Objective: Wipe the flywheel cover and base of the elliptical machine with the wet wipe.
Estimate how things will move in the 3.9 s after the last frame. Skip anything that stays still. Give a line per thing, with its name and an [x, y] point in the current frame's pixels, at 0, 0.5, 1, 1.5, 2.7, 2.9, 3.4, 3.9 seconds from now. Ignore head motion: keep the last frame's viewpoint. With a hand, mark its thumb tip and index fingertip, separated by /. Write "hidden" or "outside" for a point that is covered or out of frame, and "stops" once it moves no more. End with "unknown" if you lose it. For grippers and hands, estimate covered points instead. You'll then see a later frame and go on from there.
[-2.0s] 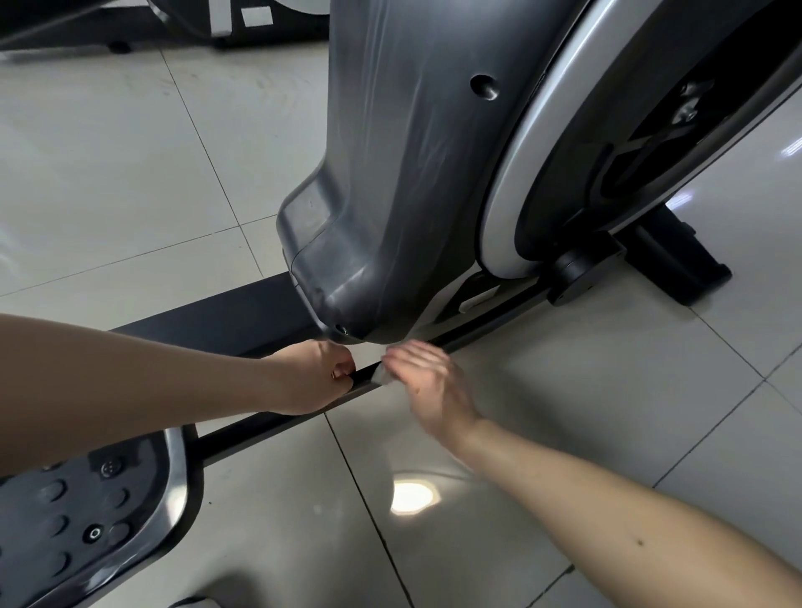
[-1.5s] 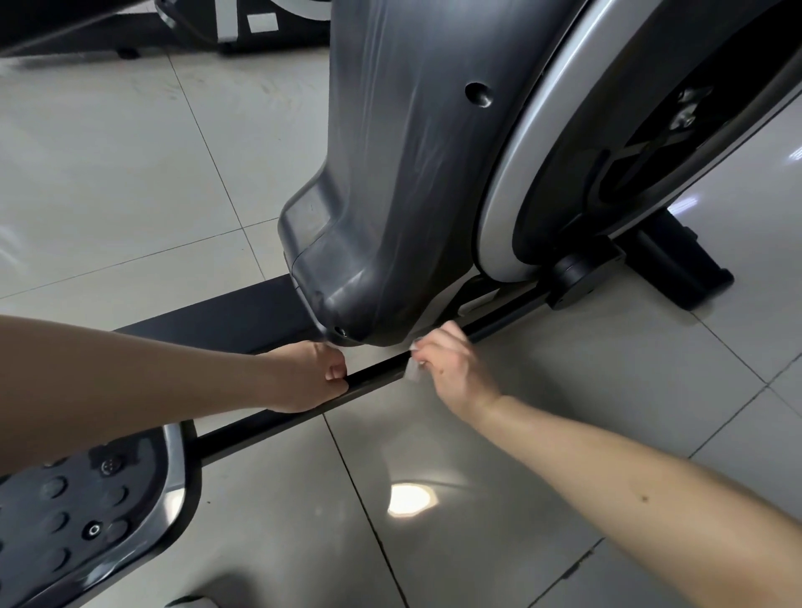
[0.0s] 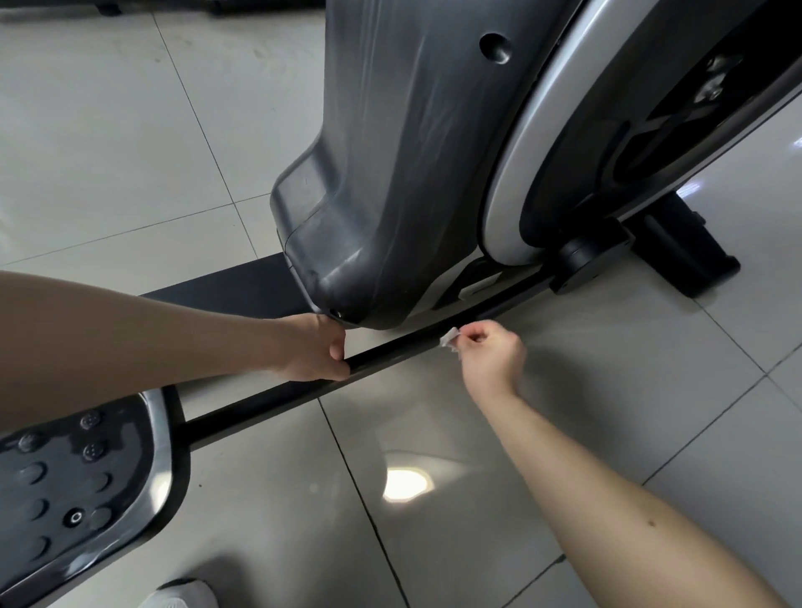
white wet wipe: [450, 338] [434, 336] [361, 367] [350, 368] [383, 369] [393, 366] [397, 362] [398, 360]
left hand: [348, 374]/[340, 367] [338, 379]/[333, 371] [323, 383]/[318, 371] [323, 384]/[314, 372] stops
right hand: [461, 340]/[458, 336] [452, 335]/[449, 338] [366, 355]/[369, 365] [352, 362]/[360, 373] [386, 370]/[384, 369] [398, 362]/[395, 362] [411, 360]/[404, 356] [409, 368]/[405, 357]

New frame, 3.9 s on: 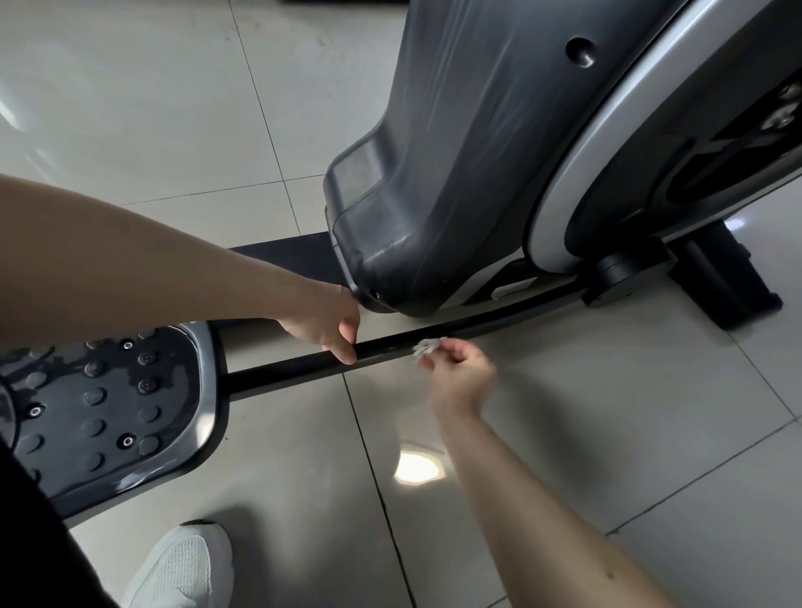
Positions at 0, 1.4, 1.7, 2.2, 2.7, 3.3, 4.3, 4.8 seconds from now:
white wet wipe: [426, 347] [382, 351] [323, 368] [367, 355] [280, 381] [457, 332] hidden hidden
left hand: [358, 358]/[346, 352] [314, 364]/[302, 348] [317, 362]/[305, 346] [263, 331]/[268, 327] [236, 315]/[240, 316] [282, 329]/[282, 329] unknown
right hand: [435, 357]/[434, 346] [392, 343]/[385, 354] [333, 364]/[328, 369] [374, 350]/[362, 344] [297, 372]/[284, 377] [471, 333]/[454, 315] unknown

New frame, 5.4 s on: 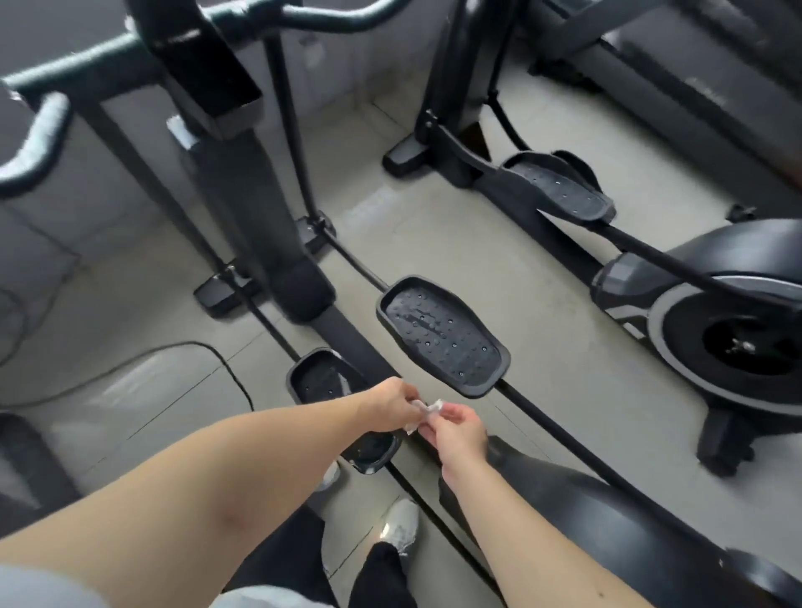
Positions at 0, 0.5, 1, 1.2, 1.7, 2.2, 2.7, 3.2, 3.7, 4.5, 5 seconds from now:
white wet wipe: [425, 411] [378, 430] [392, 437] [391, 428] [391, 421] [395, 430] [392, 448] [390, 436] [383, 415] [341, 463] [342, 462]
left hand: [421, 412]/[419, 415] [377, 439]/[368, 442] [356, 455]/[355, 456] [359, 451]/[360, 449] [353, 459]/[353, 458] [351, 459]/[354, 459] [350, 459]/[354, 458] [351, 458]/[354, 459] [346, 457]/[350, 457] [319, 475]/[323, 473] [321, 476]/[324, 476]
right hand: [427, 417]/[437, 408] [387, 431]/[388, 430] [396, 430]/[396, 435] [392, 429]/[393, 429] [392, 420]/[395, 424] [395, 429]/[400, 438] [392, 446]/[397, 455] [390, 436]/[393, 442] [383, 415]/[389, 420] [347, 466]/[348, 469] [350, 462]/[352, 463]

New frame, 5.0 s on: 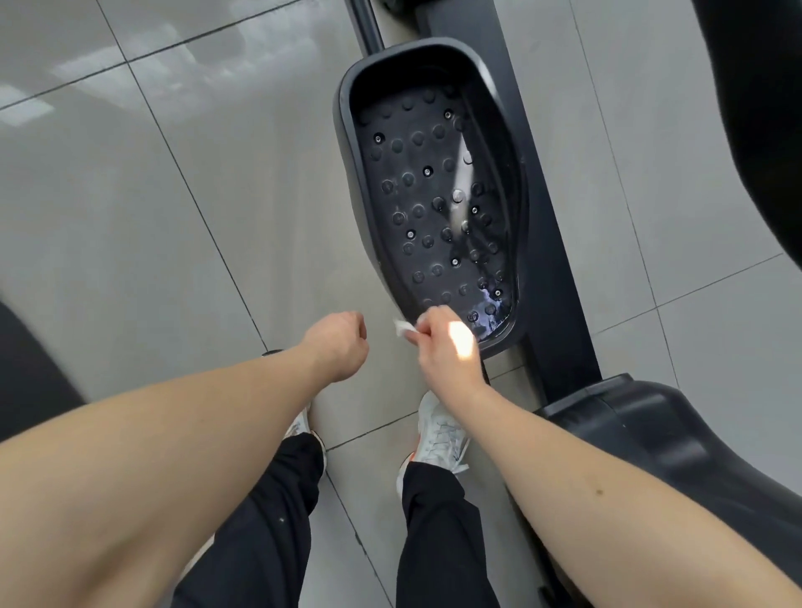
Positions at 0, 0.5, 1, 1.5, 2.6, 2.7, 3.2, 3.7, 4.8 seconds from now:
white wet wipe: [405, 328] [421, 352] [407, 336] [397, 316] [406, 308] [409, 323] [397, 318] [375, 279] [325, 172]
left hand: [354, 334]/[358, 335] [350, 335]/[356, 334] [350, 355]/[357, 355] [360, 344]/[368, 345] [378, 300]/[383, 311] [374, 302]/[384, 315] [360, 293]/[371, 304] [328, 290]/[345, 287] [317, 252]/[332, 250]
right hand: [419, 333]/[425, 340] [433, 356]/[440, 366] [414, 330]/[420, 338] [402, 313]/[410, 320] [408, 320]/[416, 320] [414, 340]/[419, 340] [408, 326]/[415, 332] [386, 286]/[394, 292] [342, 173]/[346, 174]

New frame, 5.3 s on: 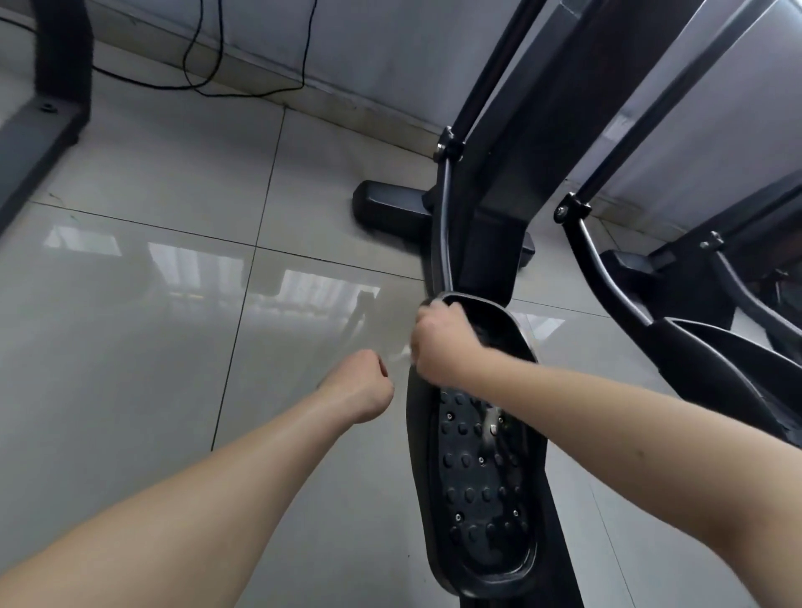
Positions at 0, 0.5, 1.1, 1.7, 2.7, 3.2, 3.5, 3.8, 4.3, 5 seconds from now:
white wet wipe: [402, 356] [412, 334] [445, 293] [540, 343] hidden hidden [570, 419] [561, 499] [556, 544] [547, 550]
left hand: [377, 379]/[383, 382] [385, 354]/[390, 353] [437, 318]/[453, 305] [481, 310]/[489, 303] [545, 350]/[548, 357] [547, 390]/[543, 395] [555, 399]/[549, 407] [549, 401]/[545, 409] [552, 432]/[548, 433] [548, 426]/[546, 429]
right hand: [421, 345]/[420, 348] [431, 327]/[425, 334] [468, 303]/[461, 304] [542, 362]/[556, 382] [556, 425]/[529, 446] [569, 440]/[557, 484] [577, 418]/[575, 459] [560, 505]/[579, 546] [565, 569]/[536, 545] [539, 567]/[536, 575]

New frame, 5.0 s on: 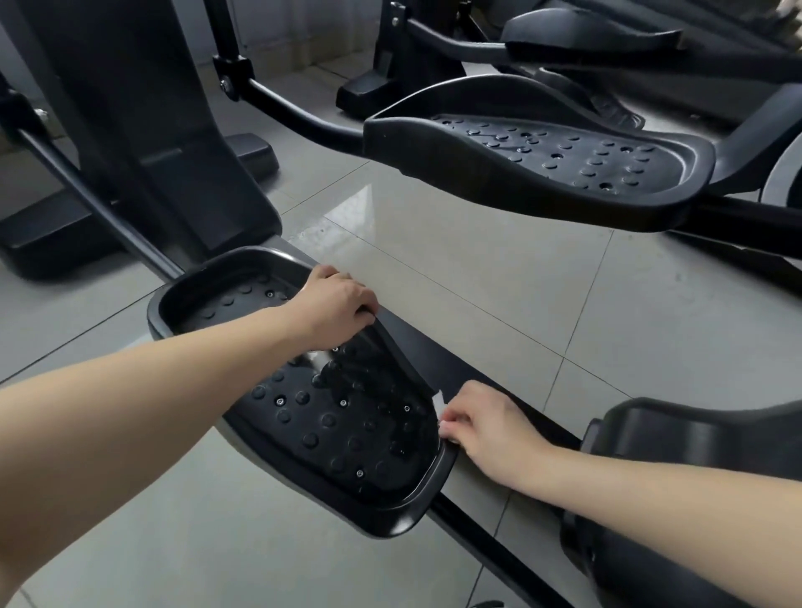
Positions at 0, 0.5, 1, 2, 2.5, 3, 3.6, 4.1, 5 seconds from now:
white wet wipe: [439, 406] [433, 397] [403, 400] [351, 457] [338, 458] [289, 411] [235, 359] [227, 317] [207, 322]
left hand: [369, 309]/[372, 311] [367, 310]/[373, 311] [364, 404]/[359, 400] [290, 464]/[303, 456] [271, 450]/[256, 445] [203, 340]/[190, 344] [170, 300]/[178, 301] [182, 299]/[192, 288] [164, 280]/[166, 275]
right hand: [441, 426]/[445, 432] [435, 418]/[441, 423] [430, 406]/[424, 413] [379, 481]/[371, 484] [351, 481]/[339, 476] [257, 394]/[243, 400] [259, 399]/[224, 376] [241, 293]/[231, 300] [222, 369]/[219, 325]

